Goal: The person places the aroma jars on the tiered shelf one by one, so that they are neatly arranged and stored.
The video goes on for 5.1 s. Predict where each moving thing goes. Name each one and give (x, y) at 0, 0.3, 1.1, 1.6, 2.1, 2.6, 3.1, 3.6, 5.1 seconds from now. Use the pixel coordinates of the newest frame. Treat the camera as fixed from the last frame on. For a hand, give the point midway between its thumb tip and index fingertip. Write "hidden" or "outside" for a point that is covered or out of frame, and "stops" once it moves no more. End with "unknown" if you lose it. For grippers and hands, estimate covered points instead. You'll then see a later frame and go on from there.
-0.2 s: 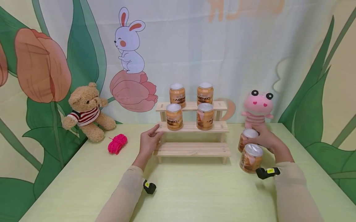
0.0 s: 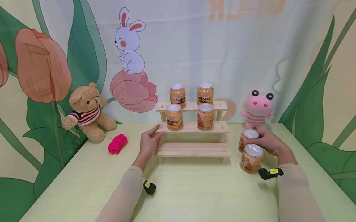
orange aroma jar: (248, 141) (250, 138) (235, 124) (202, 138) (182, 143) (176, 141) stops
right hand: (240, 130) (242, 129) (229, 119) (198, 131) (179, 136) (174, 134) (173, 132) (181, 133) (234, 141)

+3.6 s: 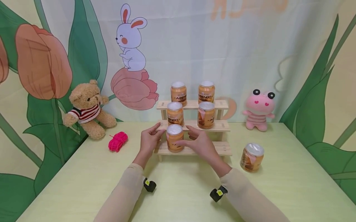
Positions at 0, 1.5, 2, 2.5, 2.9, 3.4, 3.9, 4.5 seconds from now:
orange aroma jar: (252, 157) (252, 157) (252, 157) (251, 157) (250, 156) (244, 138) (233, 136) (215, 138)
right hand: (182, 131) (234, 140) (242, 146) (243, 149) (244, 146) (238, 131) (228, 128) (209, 129)

